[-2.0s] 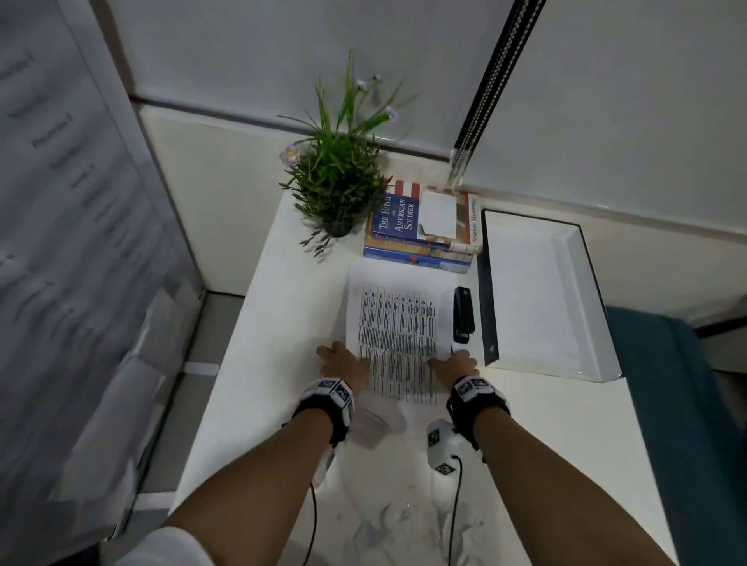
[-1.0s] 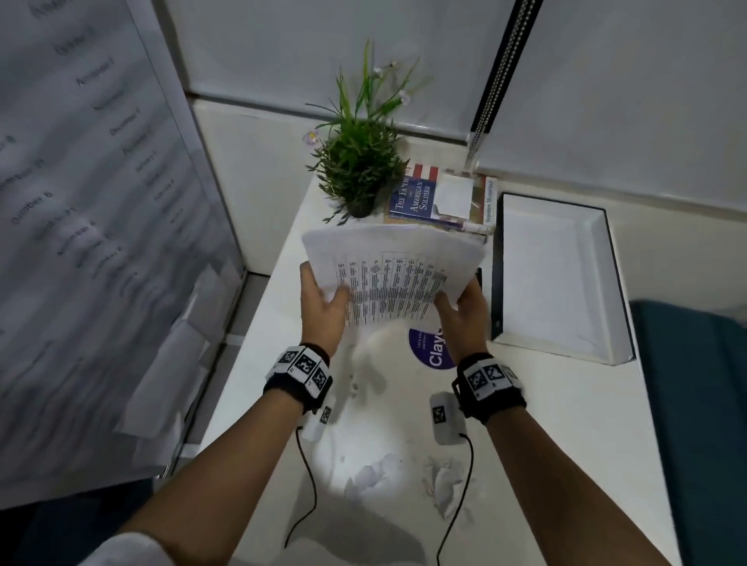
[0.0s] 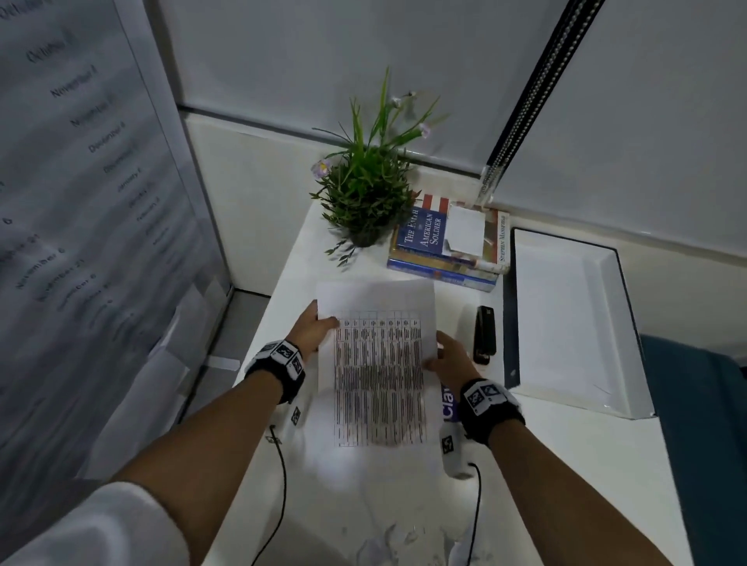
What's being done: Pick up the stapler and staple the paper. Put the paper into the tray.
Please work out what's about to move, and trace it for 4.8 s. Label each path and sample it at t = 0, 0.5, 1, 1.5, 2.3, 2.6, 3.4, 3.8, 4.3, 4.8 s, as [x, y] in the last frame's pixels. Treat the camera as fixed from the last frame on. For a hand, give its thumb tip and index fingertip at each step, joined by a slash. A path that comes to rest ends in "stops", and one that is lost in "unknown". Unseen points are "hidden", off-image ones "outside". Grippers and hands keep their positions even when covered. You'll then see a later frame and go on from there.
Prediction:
stack of printed paper sheets: [377, 377] [379, 390] [382, 384] [375, 401] [381, 399] [383, 396] [375, 370] [374, 349] [463, 339] [569, 311]
black stapler: [484, 334] [482, 332] [448, 288] [375, 270] [371, 271] [369, 272] [479, 314] [483, 319] stops
left hand: [345, 321]/[338, 305] [344, 332]/[340, 316] [351, 326]/[350, 311] [346, 324]/[345, 308] [352, 322]/[354, 308] [355, 325]/[357, 314] [340, 314]/[340, 304] [342, 289]/[325, 279] [428, 350]/[425, 327] [554, 342]/[543, 313]
right hand: [423, 364]/[420, 339] [472, 324]/[494, 324] [448, 280]/[461, 269] [365, 249]/[373, 255] [366, 251]/[369, 263] [363, 254]/[368, 265] [477, 305]/[493, 306] [415, 347]/[429, 318] [517, 372]/[519, 356] [644, 379]/[651, 348]

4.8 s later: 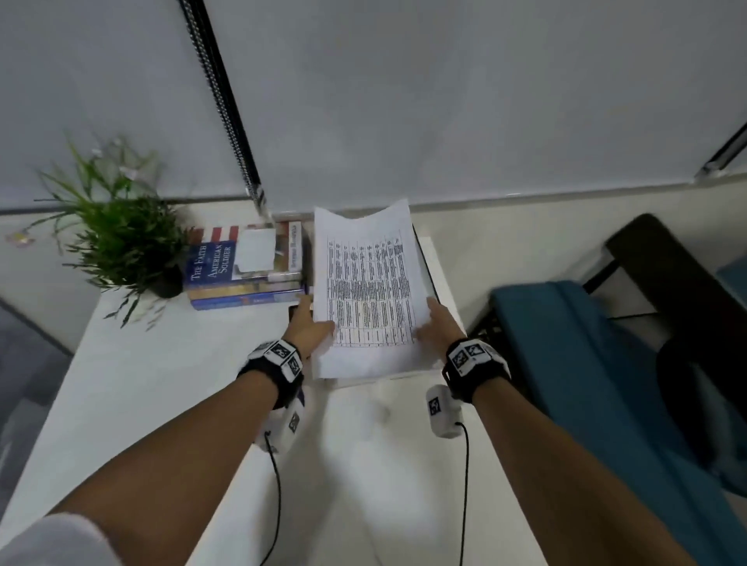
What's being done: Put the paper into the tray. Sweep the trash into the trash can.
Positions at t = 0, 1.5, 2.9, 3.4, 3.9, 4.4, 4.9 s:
white trash can: hidden [510, 440] hidden hidden [537, 454] [535, 450] [534, 440]
pile of torn paper scraps: outside outside outside outside outside [306, 560] [324, 565]

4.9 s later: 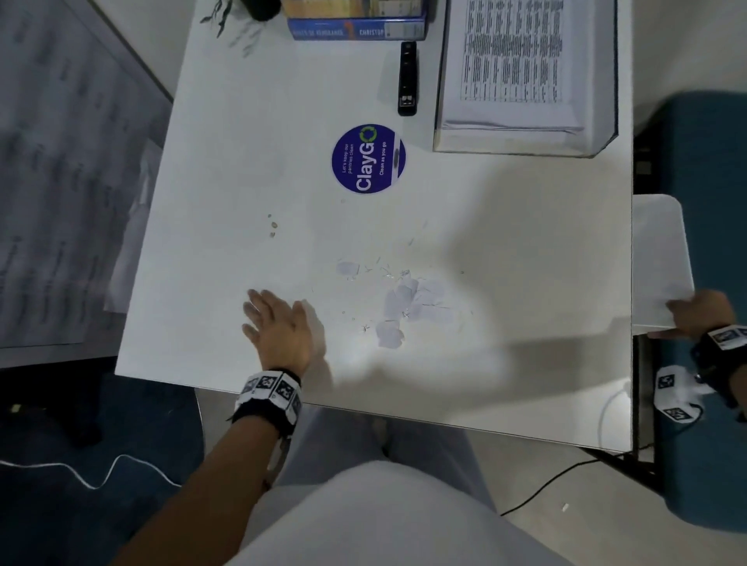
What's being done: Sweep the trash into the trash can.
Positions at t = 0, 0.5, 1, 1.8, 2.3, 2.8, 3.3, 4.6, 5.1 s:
white trash can: [661, 263] [655, 264] [656, 257] [656, 255] [651, 246] [648, 256] stops
pile of torn paper scraps: [403, 303] [415, 296] [409, 297] [452, 275] [484, 272] [529, 249] [539, 268] [539, 268] [518, 274]
left hand: [298, 305]/[262, 294] [426, 286]/[392, 262] [381, 346]/[334, 336] [417, 277]/[388, 246] [433, 246]/[400, 223] [532, 266]/[509, 230] [449, 312]/[406, 284] [461, 281]/[429, 256] [512, 339]/[459, 307]
right hand: [663, 312]/[670, 313] [660, 308]/[663, 305] [657, 302]/[668, 305] [667, 296]/[668, 296] [671, 285]/[665, 286] [665, 294]/[662, 292] [653, 309]/[661, 305] [665, 307]/[660, 302] [657, 303]/[658, 302]

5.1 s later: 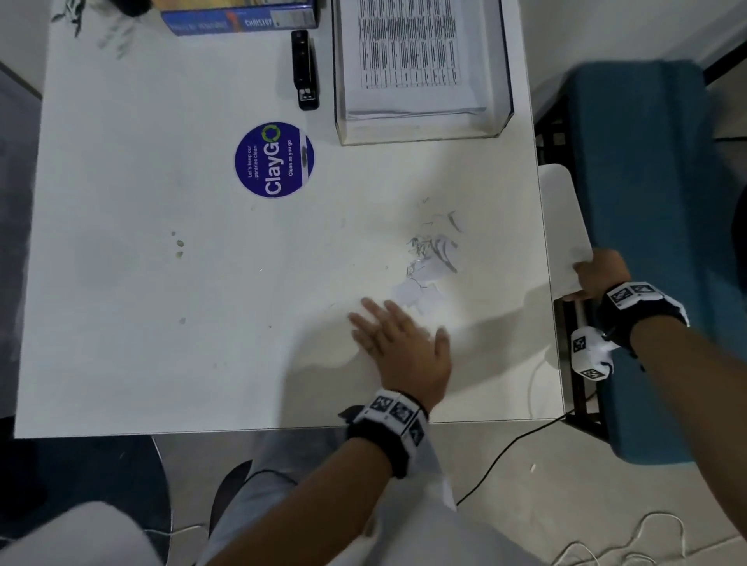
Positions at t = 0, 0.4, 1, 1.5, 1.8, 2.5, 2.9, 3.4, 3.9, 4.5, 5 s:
white trash can: [565, 231] [565, 238] [566, 237] [565, 238] [564, 232] [565, 232] [565, 226] [570, 203] [566, 218] [568, 220] [571, 213]
pile of torn paper scraps: [427, 266] [459, 231] [463, 229] [464, 227] [503, 223] [495, 227] [502, 224] [554, 202] hidden hidden hidden
left hand: [442, 329]/[389, 304] [480, 290]/[439, 252] [456, 305]/[417, 270] [425, 222]/[388, 196] [510, 237]/[484, 203] [502, 273]/[461, 242] [505, 256]/[472, 220] [594, 248]/[567, 210] [493, 229]/[467, 193] [563, 257]/[522, 219] [582, 263]/[581, 219]
right hand: [575, 271]/[577, 269] [574, 278]/[578, 276] [589, 275]/[587, 271] [587, 275]/[591, 272] [591, 270]/[588, 269] [597, 268]/[587, 269] [603, 260]/[590, 256] [605, 253]/[590, 253] [607, 255]/[593, 251] [608, 257]/[595, 254] [609, 259]/[593, 257]

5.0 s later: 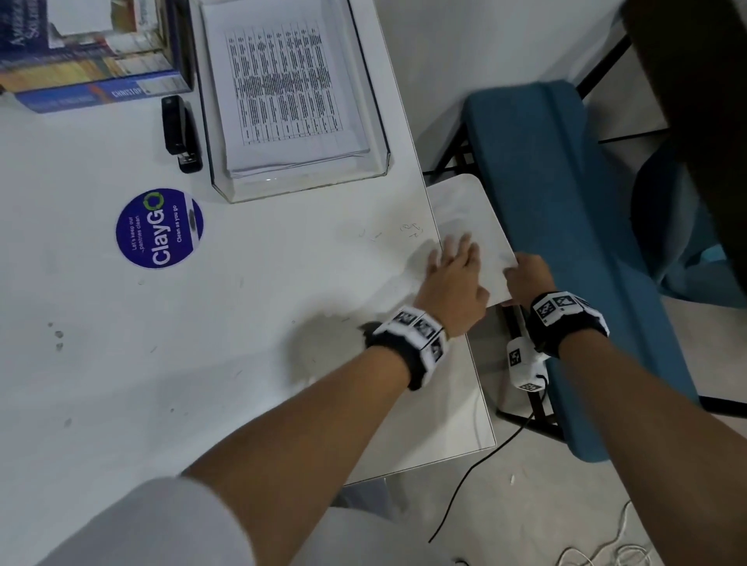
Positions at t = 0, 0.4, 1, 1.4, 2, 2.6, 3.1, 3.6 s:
white trash can: [472, 236] [472, 244] [473, 251] [474, 250] [469, 246] stops
left hand: [480, 287]/[473, 244] [359, 406]/[382, 378] [386, 313]/[418, 308] [337, 291]/[331, 265] [453, 288]/[410, 259] [390, 249]/[367, 216] [474, 259]/[448, 225] [424, 288]/[395, 254]

